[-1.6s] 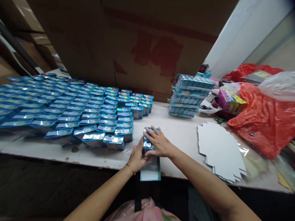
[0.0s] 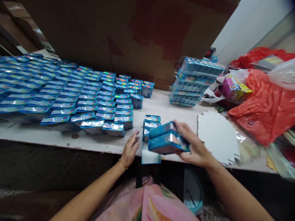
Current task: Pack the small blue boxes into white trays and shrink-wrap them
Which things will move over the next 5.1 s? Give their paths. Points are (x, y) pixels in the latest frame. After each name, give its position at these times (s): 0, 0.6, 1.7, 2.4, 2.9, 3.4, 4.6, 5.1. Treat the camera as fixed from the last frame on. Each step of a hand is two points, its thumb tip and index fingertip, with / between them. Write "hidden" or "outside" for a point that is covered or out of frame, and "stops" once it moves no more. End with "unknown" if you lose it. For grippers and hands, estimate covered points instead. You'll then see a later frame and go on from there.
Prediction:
blue and white cardboard tray: (151, 152) (152, 144) (151, 143) (155, 146) (155, 143) (154, 141) (155, 135) (159, 135)
pair of small blue boxes: (168, 139) (150, 147) (156, 139) stops
small blue box: hidden (147, 89) (151, 94) (153, 166) (154, 159) (151, 161) (158, 153) (158, 153)
left hand: (139, 142)/(137, 131) (147, 158)/(144, 140) (146, 156)/(144, 137) (145, 165)/(146, 152) (144, 163)/(146, 152) (143, 162)/(146, 152) (154, 125)/(155, 121) (157, 125)/(154, 125)
right hand: (177, 149)/(175, 121) (153, 159)/(147, 139) (153, 99)/(152, 90) (155, 172)/(150, 159) (159, 167)/(152, 158) (153, 177)/(144, 176) (215, 143)/(213, 137) (243, 145)/(244, 145)

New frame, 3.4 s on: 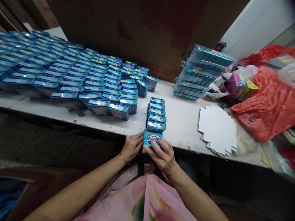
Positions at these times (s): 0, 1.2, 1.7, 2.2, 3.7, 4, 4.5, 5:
blue and white cardboard tray: (156, 124) (158, 118) (161, 120) (159, 123) stops
small blue box: (153, 139) (159, 134) stops
clear shrink-wrap bag: hidden hidden (248, 134) (273, 120) (162, 115) (164, 111) (172, 87) (168, 65)
left hand: (143, 142)/(147, 134) (157, 108)/(158, 107) (160, 109)/(157, 110) (161, 113)/(158, 103) (162, 118)/(164, 106) (159, 108)/(162, 106) (158, 85)/(152, 75) (155, 83)/(154, 83)
right hand: (153, 153)/(145, 150) (214, 130)/(212, 126) (240, 138)/(241, 138) outside/(288, 122) (164, 116)/(170, 118) (171, 114)/(173, 119) (190, 99)/(186, 99) (176, 86)/(175, 89)

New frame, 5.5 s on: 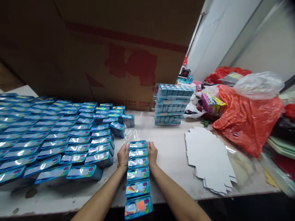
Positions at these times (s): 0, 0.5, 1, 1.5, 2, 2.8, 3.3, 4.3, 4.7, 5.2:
blue and white cardboard tray: (139, 176) (136, 191) (137, 188) (137, 188) (137, 188) (137, 188) (137, 188) (141, 188) (138, 162) (138, 162)
small blue box: (138, 162) (138, 177) (138, 173) (138, 173) (138, 173) (138, 173) (138, 173) (143, 175) (138, 153) (138, 153)
pair of small blue boxes: (138, 180) (135, 201) (135, 195) (135, 195) (135, 195) (135, 195) (135, 195) (140, 196) (136, 167) (136, 167)
small blue box: (139, 207) outside outside outside outside outside outside outside (133, 187) (133, 187)
clear shrink-wrap bag: (138, 130) (141, 140) (143, 138) (141, 138) (142, 138) (141, 144) (134, 169) (141, 181) (137, 164) (136, 162)
right hand: (149, 144)/(146, 146) (153, 156)/(154, 149) (153, 150)/(150, 152) (153, 149)/(149, 148) (151, 160)/(148, 156) (153, 167)/(153, 170) (160, 216)/(160, 218) (153, 216)/outside (143, 209)/(142, 215) (134, 205)/(127, 200)

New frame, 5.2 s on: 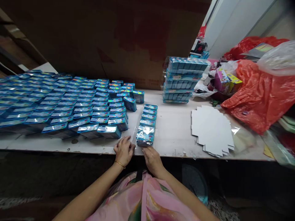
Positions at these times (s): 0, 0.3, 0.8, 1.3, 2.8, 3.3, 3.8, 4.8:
blue and white cardboard tray: (147, 126) (147, 126) (147, 126) (152, 132) (151, 130) (186, 62) (190, 48) (196, 51)
small blue box: (148, 117) (148, 117) (150, 118) (157, 128) (158, 126) (199, 53) (200, 42) hidden
pair of small blue boxes: (147, 127) (147, 127) (145, 128) (147, 130) (147, 128) (182, 54) (188, 42) hidden
small blue box: (145, 139) (145, 139) (140, 138) (135, 132) (135, 130) (167, 52) (177, 39) hidden
clear shrink-wrap bag: (146, 127) (146, 126) (147, 125) (151, 130) (151, 128) (186, 57) (191, 42) (197, 46)
left hand: (134, 145)/(133, 148) (132, 150)/(135, 152) (132, 135)/(132, 136) (126, 131)/(130, 132) (132, 124)/(130, 125) (165, 29)/(158, 35) (180, 16)/(176, 19) (143, 155)/(144, 154)
right hand: (145, 153)/(140, 150) (157, 121)/(155, 120) (160, 109)/(161, 109) unknown

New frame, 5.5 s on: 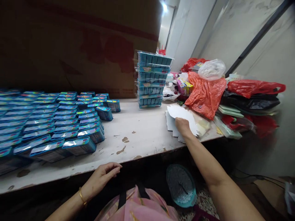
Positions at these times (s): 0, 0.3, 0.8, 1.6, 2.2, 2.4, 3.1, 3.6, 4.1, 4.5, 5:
white cardboard tray blank: (182, 118) (182, 118) (131, 138) (136, 141) (133, 139) (133, 139) (134, 135) (134, 134) (129, 136) (131, 138) (131, 153)
left hand: (121, 169)/(123, 169) (121, 168)/(124, 168) (121, 163)/(125, 155) (125, 158)/(124, 162) (134, 158)/(132, 161) (136, 156)/(134, 159) (138, 153)/(133, 158) (133, 152)/(134, 152) (136, 160)/(138, 158) (138, 160)/(133, 159) (122, 132)/(121, 128)
right hand: (177, 122)/(177, 122) (178, 121)/(179, 122) (128, 169)/(126, 157) (142, 169)/(136, 162) (140, 155)/(141, 158) (140, 158)/(139, 158) (143, 154)/(136, 149) (143, 151)/(137, 151) (142, 151)/(135, 149) (149, 132)/(146, 130) (140, 133)/(137, 129)

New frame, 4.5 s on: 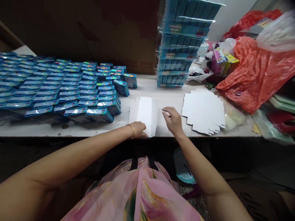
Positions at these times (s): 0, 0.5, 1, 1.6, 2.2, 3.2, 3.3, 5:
white cardboard tray blank: (144, 115) (142, 128) (143, 138) (142, 140) (142, 140) (141, 141) (141, 141) (150, 120)
left hand: (149, 137)/(143, 135) (136, 108)/(136, 104) (139, 118)/(144, 117) (140, 116)/(139, 118) (140, 116)/(137, 110) (137, 119)/(138, 118) (136, 120)/(137, 118) (147, 132)/(153, 126)
right hand: (164, 113)/(161, 110) (154, 112)/(151, 107) (151, 115)/(148, 114) (147, 118)/(146, 118) (146, 118)/(148, 110) (144, 121)/(143, 119) (143, 120)/(141, 118) (159, 113)/(157, 116)

